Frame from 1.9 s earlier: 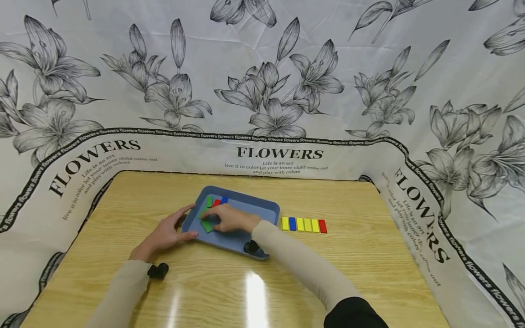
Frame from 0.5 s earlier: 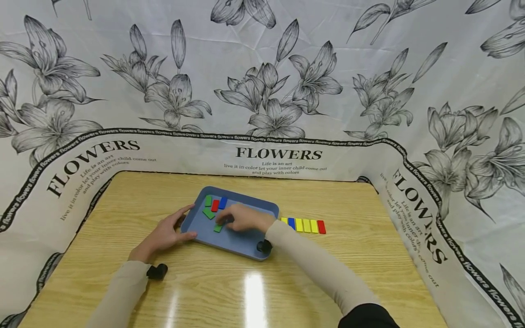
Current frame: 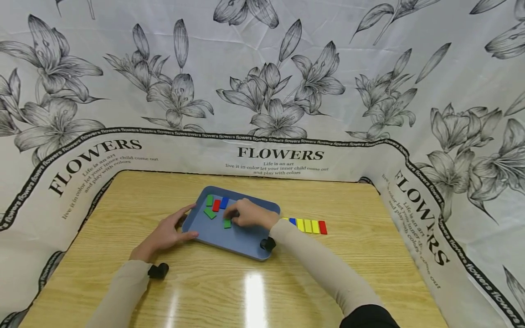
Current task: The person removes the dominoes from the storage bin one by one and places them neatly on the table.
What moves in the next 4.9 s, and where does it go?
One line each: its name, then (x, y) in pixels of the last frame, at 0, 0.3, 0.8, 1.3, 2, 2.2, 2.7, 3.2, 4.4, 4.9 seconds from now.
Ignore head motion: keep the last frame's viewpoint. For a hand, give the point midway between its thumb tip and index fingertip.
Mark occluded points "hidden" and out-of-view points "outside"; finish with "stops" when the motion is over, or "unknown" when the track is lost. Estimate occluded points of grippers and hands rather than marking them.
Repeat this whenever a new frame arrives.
green domino: (227, 223) (227, 222) (227, 222) (225, 222) (224, 222) (224, 223) (226, 222) (232, 215) (281, 199) (309, 205)
right hand: (237, 218) (237, 217) (235, 219) (236, 220) (233, 221) (232, 222) (233, 222) (239, 214) (287, 199) (315, 204)

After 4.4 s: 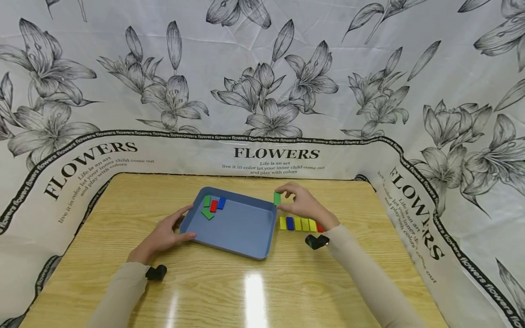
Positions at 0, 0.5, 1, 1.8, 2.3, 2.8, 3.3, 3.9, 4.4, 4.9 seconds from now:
green domino: (277, 199) (306, 204) (324, 211) (332, 220) (329, 224) stops
right hand: (283, 199) (312, 203) (331, 211) (338, 220) (335, 223) stops

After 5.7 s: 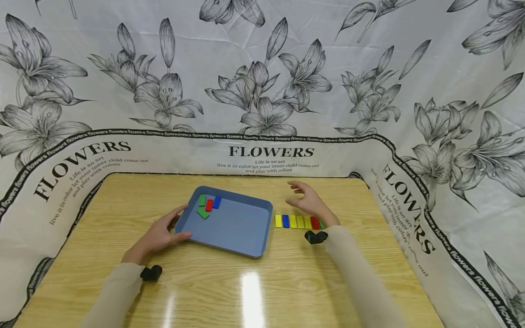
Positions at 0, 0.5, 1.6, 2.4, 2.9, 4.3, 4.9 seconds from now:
red domino: (209, 205) (209, 205) (209, 205) (208, 206) (209, 205) (210, 209) (220, 204)
right hand: (295, 191) (257, 186) (217, 205) (218, 203) (215, 204) (218, 208) (228, 204)

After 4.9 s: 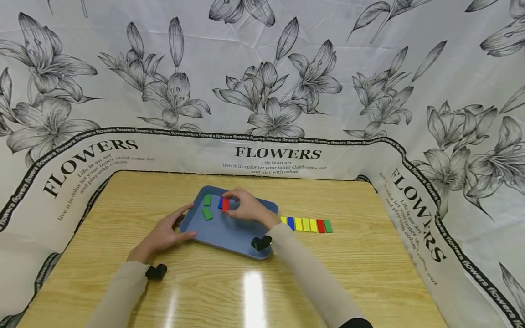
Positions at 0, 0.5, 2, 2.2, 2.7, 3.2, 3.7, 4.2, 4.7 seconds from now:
red domino: (226, 204) (239, 206) (319, 222) (321, 222) (330, 222) (335, 223) stops
right hand: (233, 205) (247, 206) (326, 221) (328, 221) (336, 221) (340, 223) stops

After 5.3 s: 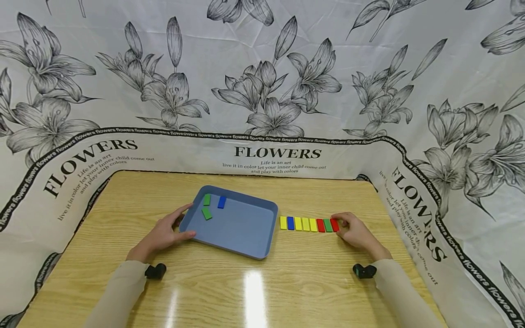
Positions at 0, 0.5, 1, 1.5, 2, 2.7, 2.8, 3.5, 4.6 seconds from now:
right hand: (342, 224) (345, 223) (339, 208) (312, 195) (289, 190) (256, 192) (252, 192) (231, 201) (227, 207)

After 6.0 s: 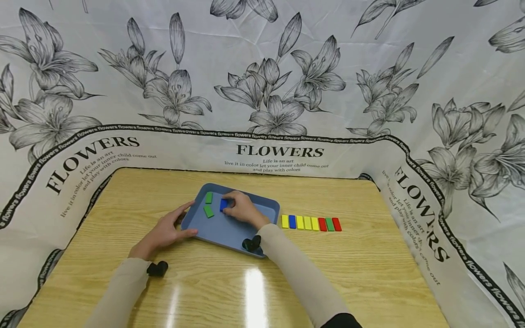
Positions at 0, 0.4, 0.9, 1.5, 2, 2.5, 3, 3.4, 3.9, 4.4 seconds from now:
blue domino: (223, 205) (226, 200) (245, 199) (299, 207) (331, 224) (345, 225) (348, 225) (343, 224) stops
right hand: (231, 203) (234, 199) (254, 198) (307, 206) (340, 220) (353, 222) stops

